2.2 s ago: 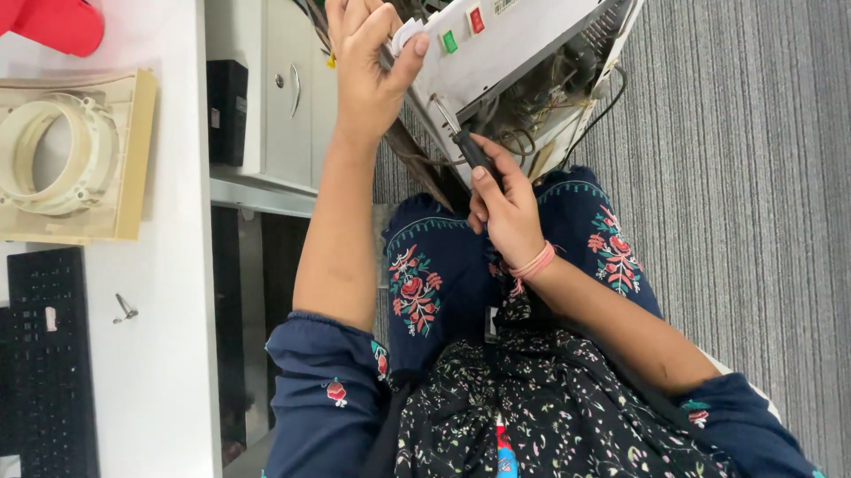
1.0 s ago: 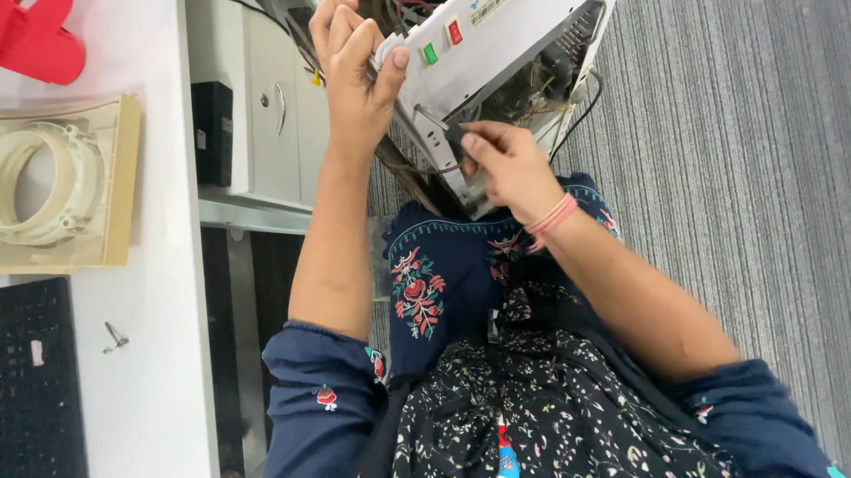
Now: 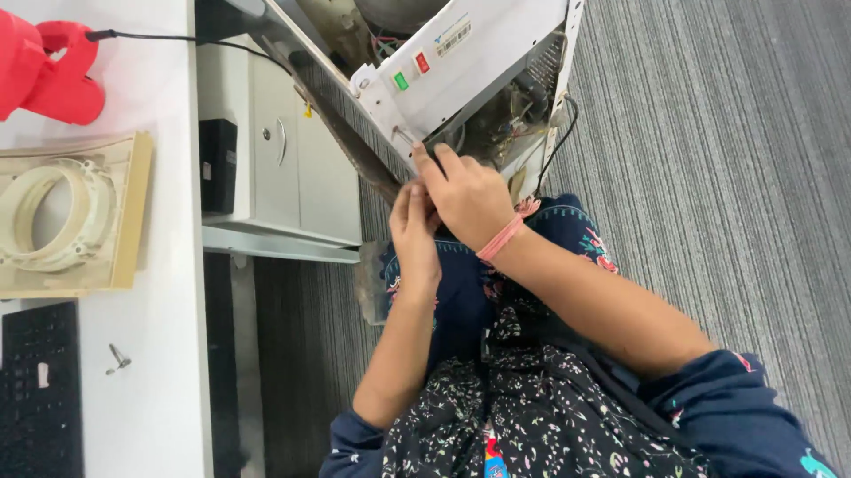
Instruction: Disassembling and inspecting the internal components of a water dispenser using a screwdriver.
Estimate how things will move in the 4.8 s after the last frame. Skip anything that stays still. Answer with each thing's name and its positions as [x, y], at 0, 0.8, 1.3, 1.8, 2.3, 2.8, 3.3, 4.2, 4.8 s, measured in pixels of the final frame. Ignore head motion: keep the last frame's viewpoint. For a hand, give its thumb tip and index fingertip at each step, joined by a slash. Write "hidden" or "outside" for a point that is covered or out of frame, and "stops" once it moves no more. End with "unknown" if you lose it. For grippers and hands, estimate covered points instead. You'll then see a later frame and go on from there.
black-handled screwdriver: [428, 154] [431, 164] [429, 164] [429, 162] [431, 166] [429, 164] [441, 168] [448, 156] [437, 159]
small metal screw: [396, 129] [394, 136] [387, 138] [391, 138] [396, 139] [400, 137] [410, 146] [412, 142] [405, 140]
left hand: [415, 191]/[421, 182] [420, 169]/[441, 152] [418, 164]/[437, 148] [422, 166]/[441, 152] [424, 164]/[444, 154] [401, 139]/[421, 133] [399, 141]/[409, 140] [388, 156]/[408, 160] [383, 157]/[395, 157]
right hand: [430, 184]/[419, 144] [442, 183]/[444, 171] [439, 182]/[453, 170] [443, 179]/[453, 172] [439, 183]/[449, 168] [449, 190]/[432, 178] [454, 187]/[460, 160] [458, 200]/[445, 174] [446, 205]/[447, 199]

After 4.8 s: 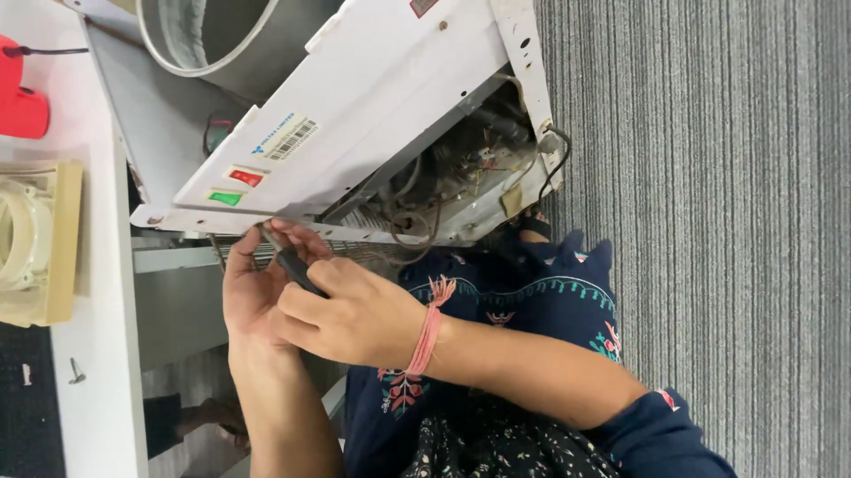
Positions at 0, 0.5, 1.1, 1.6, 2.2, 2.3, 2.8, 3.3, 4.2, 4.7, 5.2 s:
black-handled screwdriver: [291, 263] [488, 229] [589, 176] [597, 226] [577, 217] [578, 214] [557, 209] stops
small metal screw: [261, 227] [251, 252] [238, 268] [212, 231] [228, 230] [224, 237] [224, 248] [228, 246] [226, 239] [218, 246] [216, 248]
left hand: [253, 233]/[272, 228] [235, 256]/[254, 253] [223, 270]/[235, 270] [206, 236]/[202, 241] [211, 230]/[217, 244] [208, 236]/[215, 249] [218, 253]/[218, 257] [227, 255]/[220, 249] [209, 247]/[225, 245] [206, 253]/[214, 251] [207, 255]/[209, 254]
right hand: [299, 327]/[299, 320] [485, 246]/[496, 252] [578, 198]/[589, 185] [592, 244]/[593, 237] [578, 240]/[572, 232] [579, 235]/[573, 227] [561, 228]/[557, 222] [563, 225]/[558, 218] stops

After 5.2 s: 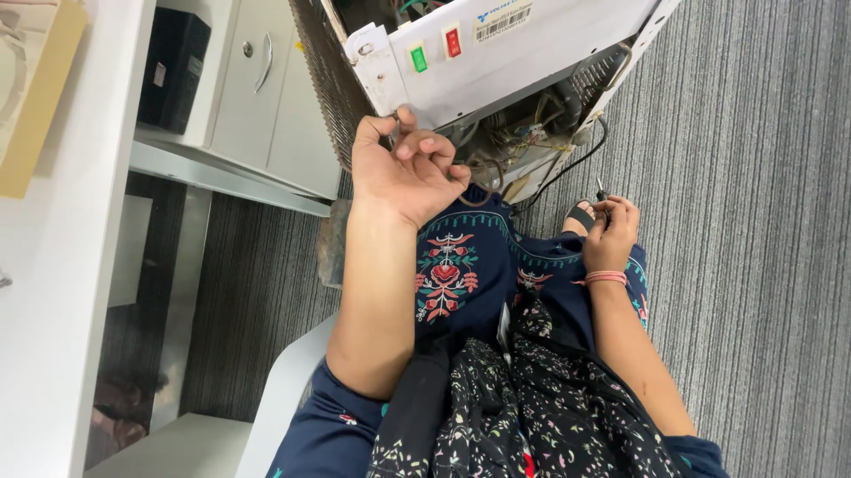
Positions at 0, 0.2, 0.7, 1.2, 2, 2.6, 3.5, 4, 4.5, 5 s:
black-handled screwdriver: [602, 199] [602, 199] [601, 198] [604, 195] [626, 172] [631, 174] [631, 166] [618, 172] [615, 180] [610, 179]
small metal screw: [396, 117] [394, 120] [388, 128] [255, 207] [38, 264] [45, 287] hidden hidden hidden hidden
left hand: [394, 118]/[400, 117] [391, 119]/[397, 119] [394, 123]/[392, 137] [257, 211]/[267, 235] [47, 253]/[47, 263] [36, 297]/[35, 297] [27, 260]/[2, 253] [70, 236]/[27, 221] [84, 230]/[51, 208] [106, 235]/[55, 202]
right hand: [602, 211]/[601, 207] [602, 210]/[600, 207] [601, 210]/[600, 207] [604, 201]/[600, 200] [637, 190]/[625, 186] [640, 186]/[630, 183] [637, 171]/[633, 178] [622, 181]/[621, 184] [621, 192]/[621, 197] [615, 191]/[616, 196]

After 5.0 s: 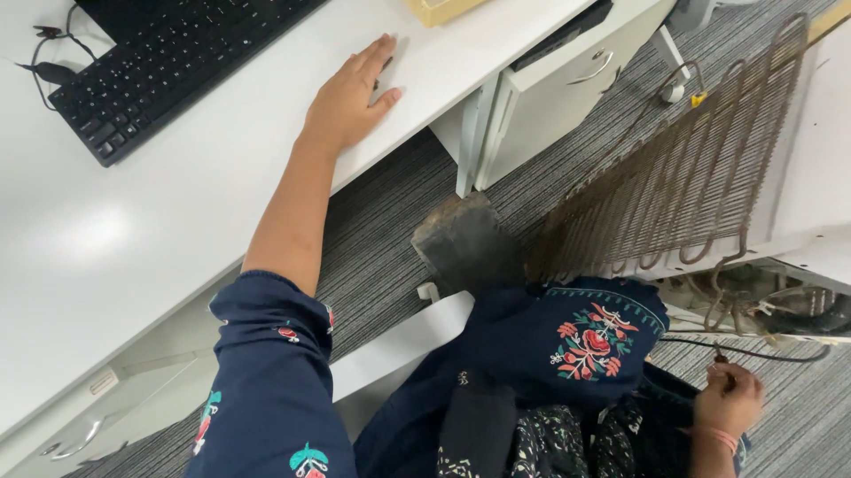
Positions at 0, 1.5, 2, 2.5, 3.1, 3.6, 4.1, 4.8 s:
black-handled screwdriver: [722, 362] [697, 355] [690, 351] [837, 352] outside outside outside outside
long metal screw: [387, 62] [503, 60] stops
left hand: [399, 91]/[394, 38] [749, 172]/[787, 149] unknown
right hand: [718, 374]/[716, 378] [696, 363]/[704, 358] [701, 369]/[694, 353] [839, 374]/[837, 354] outside outside outside outside

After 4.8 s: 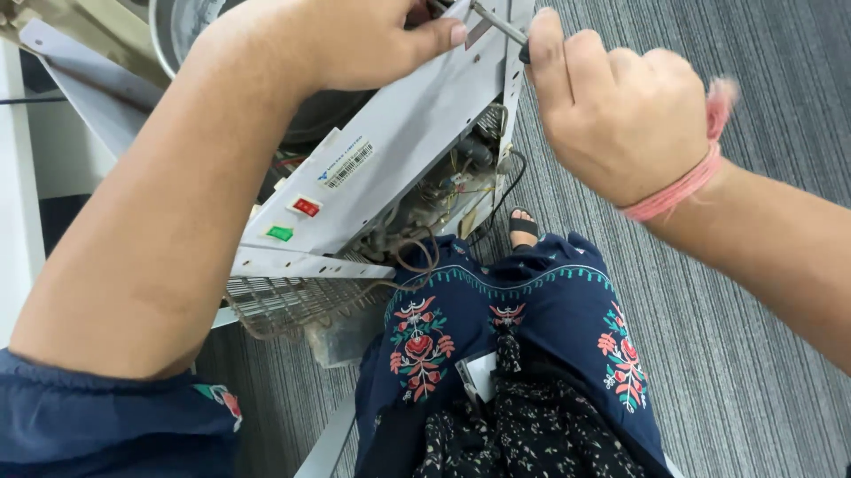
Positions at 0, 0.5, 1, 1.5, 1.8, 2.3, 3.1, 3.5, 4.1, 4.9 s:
black-handled screwdriver: [529, 50] [536, 45] [543, 39] outside outside outside outside outside outside [598, 148]
left hand: [459, 39]/[429, 26] [460, 35]/[432, 22] [450, 24]/[432, 11] outside [540, 155]/[547, 130] [526, 229]/[528, 217] [438, 226]/[387, 246] [426, 220]/[372, 248] [408, 224]/[354, 244] [457, 242]/[425, 233]
right hand: [551, 65]/[559, 21] [530, 61]/[530, 55] [532, 45]/outside [556, 13]/outside [549, 10]/outside [540, 21]/outside outside outside outside [576, 189]/[603, 114]

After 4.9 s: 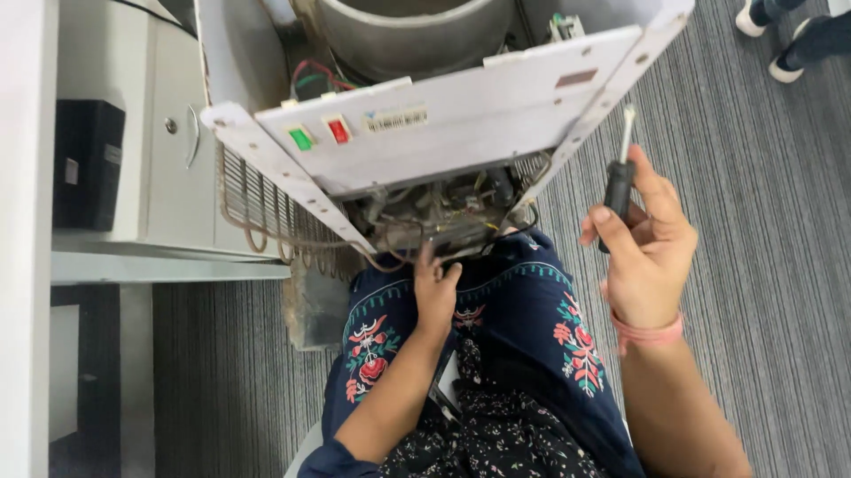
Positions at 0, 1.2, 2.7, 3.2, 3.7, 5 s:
black-handled screwdriver: [620, 179] [590, 121] [578, 107] [592, 95] [580, 106] [547, 75]
left hand: [454, 264]/[423, 251] [502, 63]/[509, 48] [480, 67]/[498, 47] [478, 71]/[502, 57] [475, 80]/[493, 63] [475, 72]/[481, 60]
right hand: [596, 210]/[627, 153] [585, 144]/[603, 123] [557, 140]/[575, 140] [582, 106]/[574, 115] [563, 122]/[587, 85] [578, 101]/[585, 74]

